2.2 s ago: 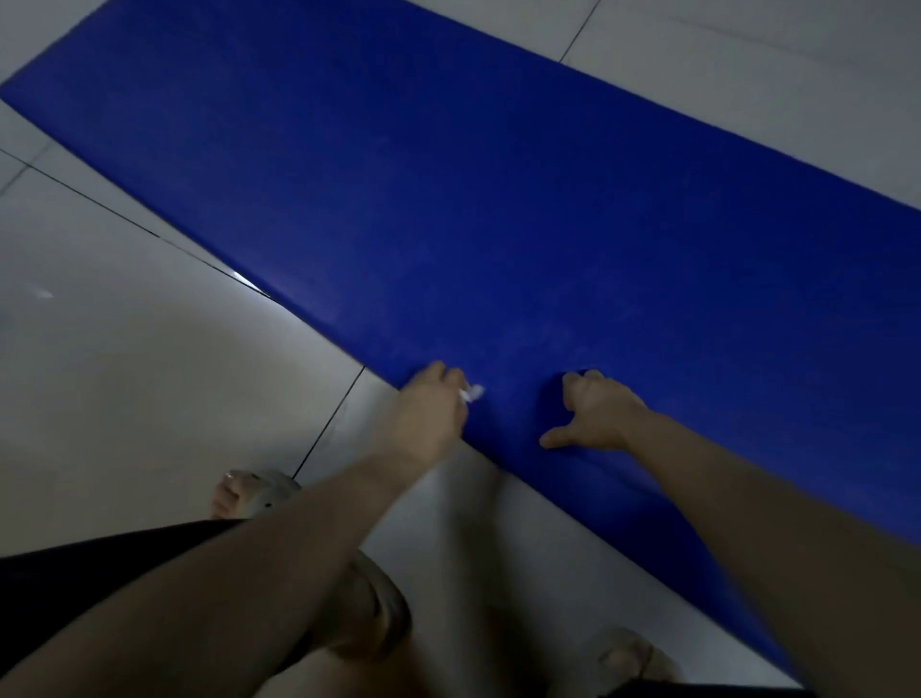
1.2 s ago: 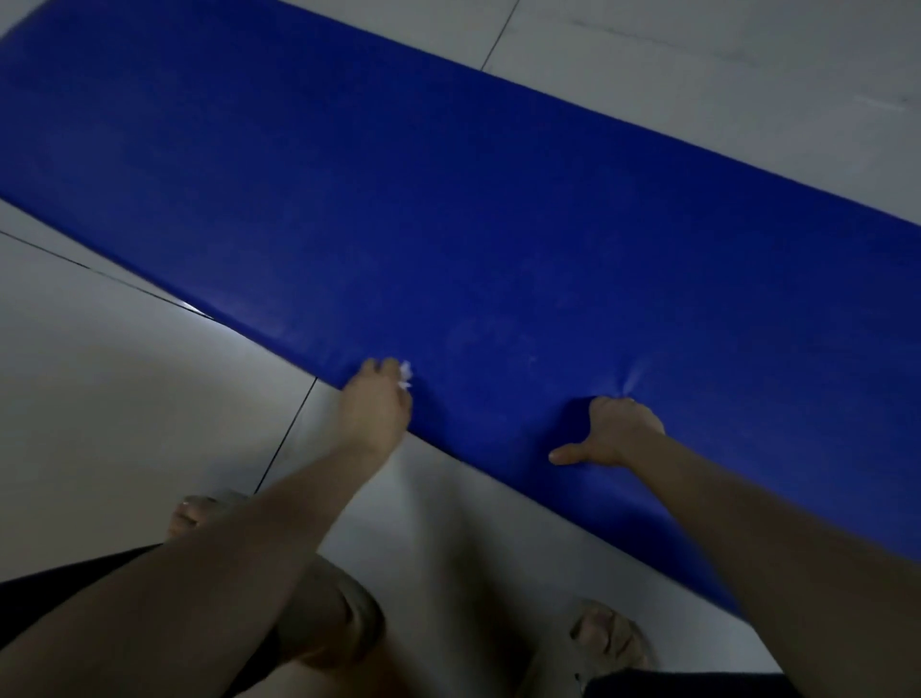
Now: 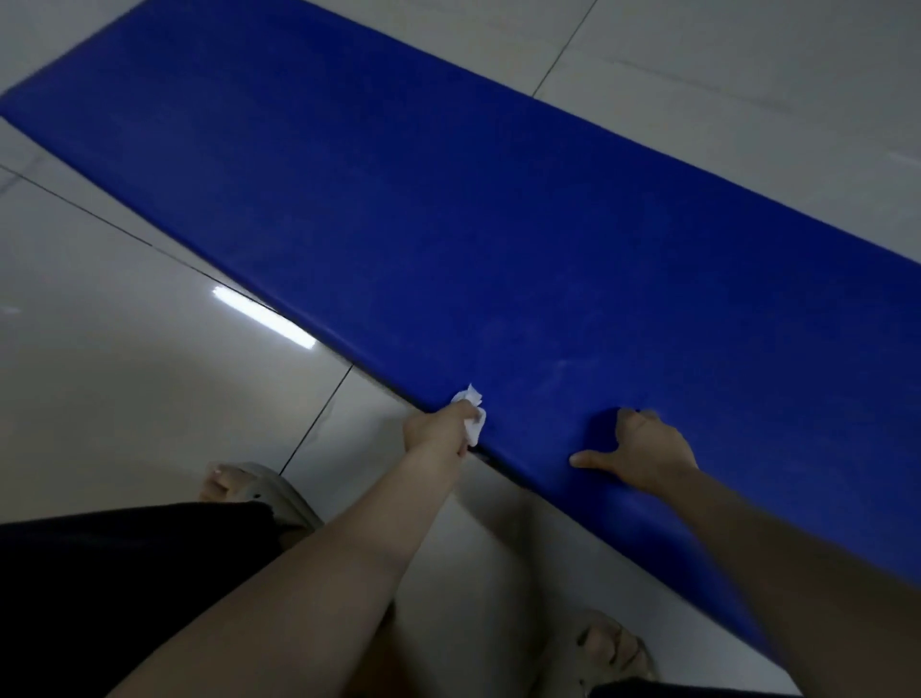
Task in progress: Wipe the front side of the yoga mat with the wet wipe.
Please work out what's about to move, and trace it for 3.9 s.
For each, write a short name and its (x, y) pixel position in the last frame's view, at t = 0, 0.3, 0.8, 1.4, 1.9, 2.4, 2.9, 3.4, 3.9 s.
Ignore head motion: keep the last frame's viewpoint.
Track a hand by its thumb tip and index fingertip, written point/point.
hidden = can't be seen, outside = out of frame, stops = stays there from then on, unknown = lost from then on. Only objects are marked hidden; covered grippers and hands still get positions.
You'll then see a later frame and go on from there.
blue yoga mat: (497, 259) (477, 213) (458, 233) stops
white wet wipe: (471, 412) (397, 320) (329, 319) (395, 360) (369, 336) (448, 379) (351, 316) (468, 402) (362, 352)
left hand: (477, 406)/(462, 410) (406, 310)/(390, 324) (331, 311)/(311, 319) (406, 371)/(398, 386) (362, 337)/(352, 332) (448, 395)/(452, 391) (357, 315)/(340, 309) (462, 407)/(454, 407) (363, 359)/(360, 358)
right hand: (570, 457)/(622, 434) (497, 374)/(543, 364) (487, 424)/(535, 368) (483, 423)/(529, 375) (484, 423)/(530, 385) (485, 422)/(528, 383) (483, 423)/(529, 381) (482, 422)/(527, 388) (484, 423)/(527, 373)

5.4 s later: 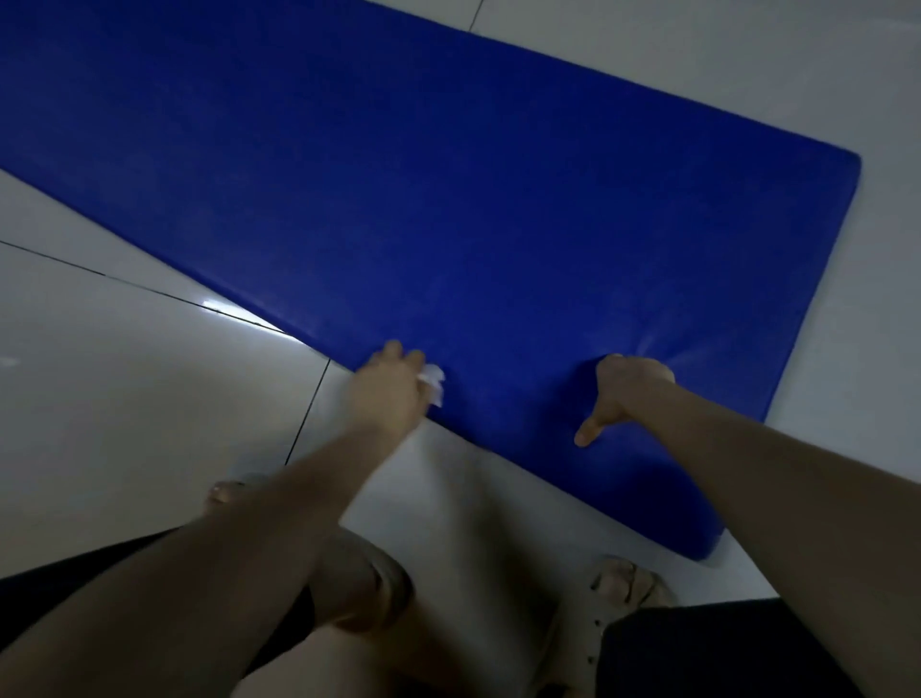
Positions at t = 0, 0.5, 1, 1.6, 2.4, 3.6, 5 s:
white wet wipe: (432, 383) (563, 459) (470, 371) (516, 410) (645, 507) (514, 434) (703, 510)
left hand: (424, 376)/(412, 368) (556, 452)/(552, 446) (463, 366)/(448, 372) (486, 431)/(495, 440) (506, 428)/(459, 379) (501, 420)/(453, 369) (485, 405)/(474, 401)
right hand: (571, 445)/(612, 389) (573, 444)/(610, 394) (577, 437)/(619, 373) (512, 430)/(512, 448) (631, 507)/(636, 515) (516, 435)/(518, 446) (714, 504)/(705, 516)

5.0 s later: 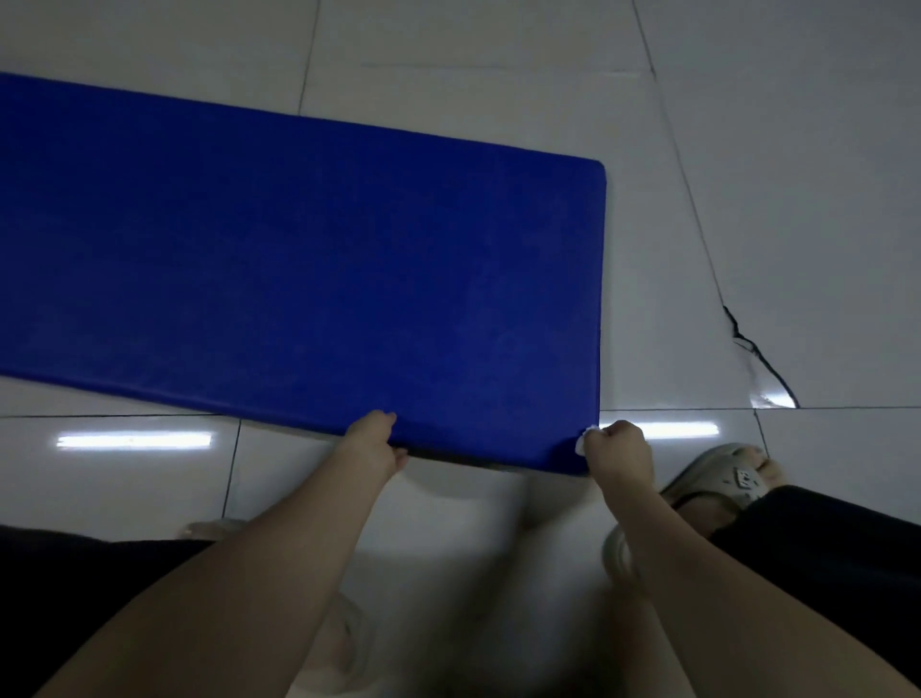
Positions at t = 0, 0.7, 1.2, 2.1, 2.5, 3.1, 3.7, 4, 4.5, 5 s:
blue yoga mat: (273, 273) (246, 275) (246, 275) (246, 275) (246, 275) (246, 275) (246, 275) (239, 278) (180, 320) (239, 311)
white wet wipe: (586, 440) (424, 478) (464, 393) (446, 414) (431, 426) (425, 483) (472, 339) (478, 346) (461, 430) (482, 382)
left hand: (398, 416)/(389, 419) (392, 446)/(347, 407) (392, 445)/(347, 402) (389, 444)/(346, 401) (388, 445)/(343, 403) (389, 445)/(345, 404) (388, 445)/(346, 405) (389, 445)/(346, 404) (376, 466)/(350, 455) (414, 442)/(388, 386)
right hand: (591, 432)/(589, 444) (422, 475)/(423, 476) (463, 388)/(470, 397) (449, 411)/(451, 421) (436, 428)/(437, 429) (428, 487)/(423, 485) (475, 338)/(482, 333) (468, 337)/(480, 355) (459, 411)/(464, 439) (482, 385)/(488, 391)

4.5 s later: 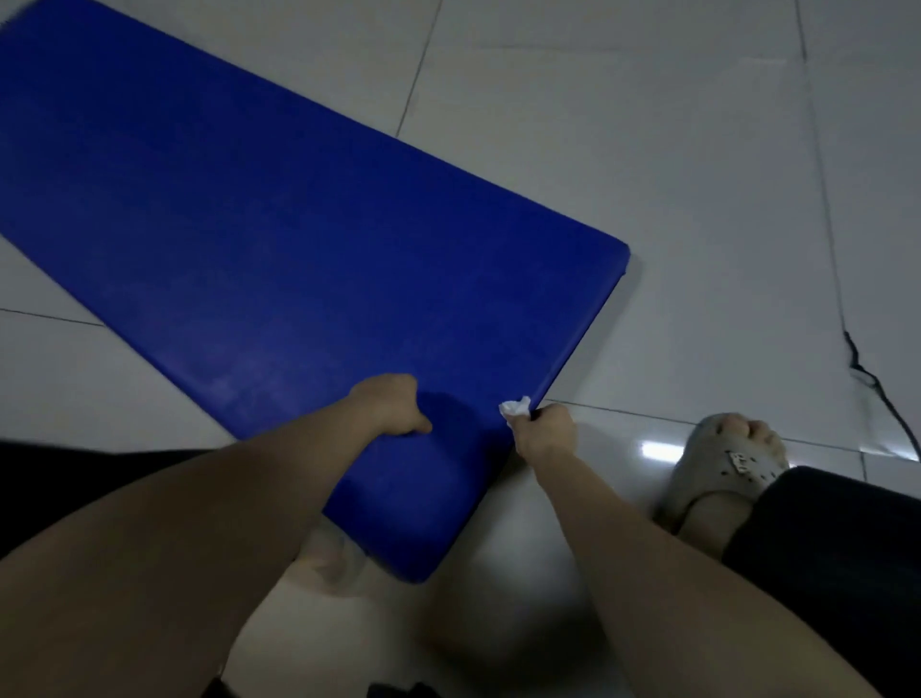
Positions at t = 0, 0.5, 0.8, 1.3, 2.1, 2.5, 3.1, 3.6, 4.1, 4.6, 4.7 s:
blue yoga mat: (281, 266) (334, 272) stops
white wet wipe: (515, 410) (545, 367) (552, 335) (563, 326) (570, 322) (515, 380) (561, 318) (473, 426) (555, 335) (540, 337) (571, 298)
left hand: (429, 428)/(407, 412) (468, 412)/(452, 356) stops
right hand: (517, 392)/(517, 420) (544, 369)/(549, 376) (563, 341)/(557, 348) (567, 326)/(577, 326) (578, 317)/(581, 320) (517, 391)/(510, 379) (561, 330)/(569, 321) (481, 439)/(478, 425) (558, 339)/(563, 335) (548, 350)/(555, 342) (578, 303)/(587, 305)

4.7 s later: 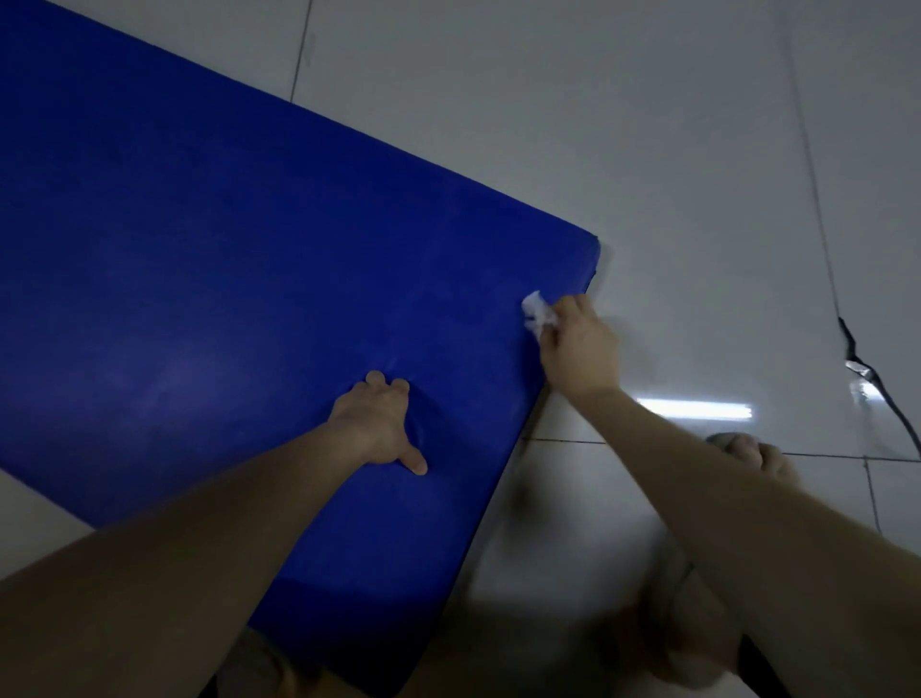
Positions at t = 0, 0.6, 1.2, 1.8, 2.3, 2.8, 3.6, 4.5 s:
white wet wipe: (538, 312) (476, 434) (569, 267) (551, 288) (546, 343) (594, 226) (594, 240) (591, 340)
left hand: (430, 474)/(403, 395) (437, 442)/(402, 400) (446, 419)/(428, 335) stops
right hand: (548, 319)/(559, 319) (477, 445)/(487, 450) (581, 268)/(583, 272) (563, 294)/(567, 298) (545, 331)/(554, 361) (612, 238)/(610, 240) (598, 234)/(605, 253) (592, 328)/(587, 330)

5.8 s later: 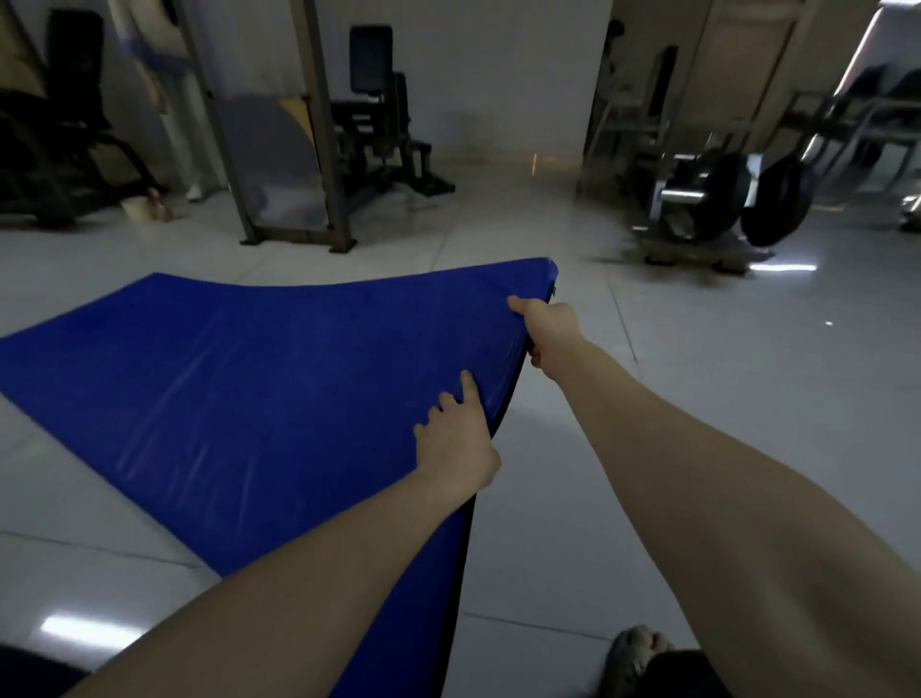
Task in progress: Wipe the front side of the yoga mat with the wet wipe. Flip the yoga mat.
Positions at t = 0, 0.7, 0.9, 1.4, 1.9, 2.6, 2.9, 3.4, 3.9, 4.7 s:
blue yoga mat: (273, 403) (458, 319) (542, 320) (554, 268) (595, 399) (631, 345) (747, 362) (693, 431) (647, 471) (642, 482)
white wet wipe: hidden hidden hidden (834, 374) (561, 394) (558, 426) (556, 438) (555, 456) (454, 470) (405, 454)
left hand: (478, 453)/(460, 368) (623, 346)/(658, 317) (664, 291)/(723, 266) (467, 167)/(505, 140) (464, 290)/(451, 297) (716, 321)/(676, 216) (834, 324)/(802, 189) (469, 349)/(468, 338) (441, 452)/(438, 455) (419, 435)/(418, 440)
right hand: (511, 301)/(523, 318) (838, 242)/(859, 266) outside outside/(762, 335) (559, 353)/(551, 368) (887, 368)/(892, 379) outside (571, 405)/(557, 433) (470, 458)/(462, 478) (403, 453)/(408, 448)

